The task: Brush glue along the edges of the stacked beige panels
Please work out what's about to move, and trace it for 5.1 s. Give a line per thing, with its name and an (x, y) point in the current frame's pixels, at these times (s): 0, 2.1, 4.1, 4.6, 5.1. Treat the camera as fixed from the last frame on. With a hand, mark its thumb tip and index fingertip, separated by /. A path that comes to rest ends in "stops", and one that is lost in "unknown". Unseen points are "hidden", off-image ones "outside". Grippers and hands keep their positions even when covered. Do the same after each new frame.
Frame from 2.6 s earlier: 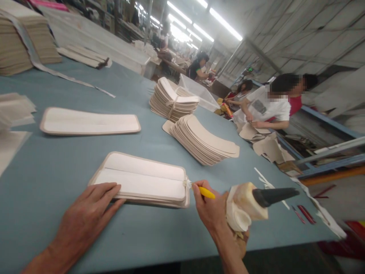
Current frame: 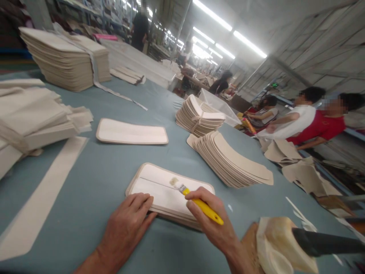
yellow-handled glue brush: (196, 200) outside (267, 236) (181, 191) (160, 187)
right hand: (190, 202)/(187, 201) outside (273, 229)/(260, 230) (180, 185)/(177, 190) (157, 186)/(154, 188)

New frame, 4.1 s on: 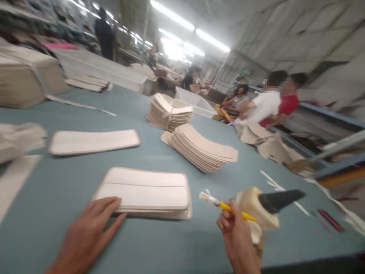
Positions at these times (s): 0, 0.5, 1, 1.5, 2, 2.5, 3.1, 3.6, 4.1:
yellow-handled glue brush: (226, 207) (138, 188) (118, 189) (168, 193) (201, 198) (130, 181) (143, 186) (194, 187) (193, 193)
right hand: (228, 199)/(223, 205) (134, 182)/(137, 188) (113, 189)/(113, 192) (162, 191)/(162, 194) (197, 196)/(196, 199) (124, 180)/(124, 184) (140, 185)/(138, 188) (190, 185)/(188, 188) (191, 187)/(190, 192)

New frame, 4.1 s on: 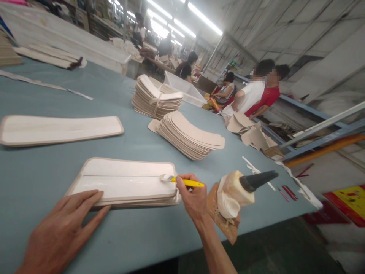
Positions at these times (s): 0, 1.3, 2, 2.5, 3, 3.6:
yellow-handled glue brush: (182, 181) (155, 194) (158, 195) (119, 190) (135, 180) (139, 175)
right hand: (181, 176)/(180, 180) (151, 186)/(150, 194) (154, 187)/(154, 193) (111, 183)/(111, 190) (127, 174)/(128, 181) (135, 170)/(135, 175)

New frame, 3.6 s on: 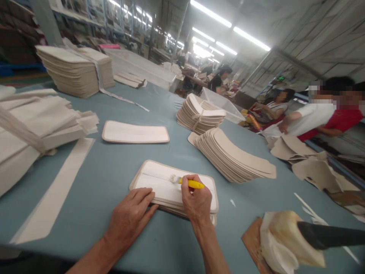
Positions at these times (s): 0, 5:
long cream fabric strip: (59, 186) (66, 183)
left hand: (154, 203)/(156, 195) (52, 211)/(51, 195)

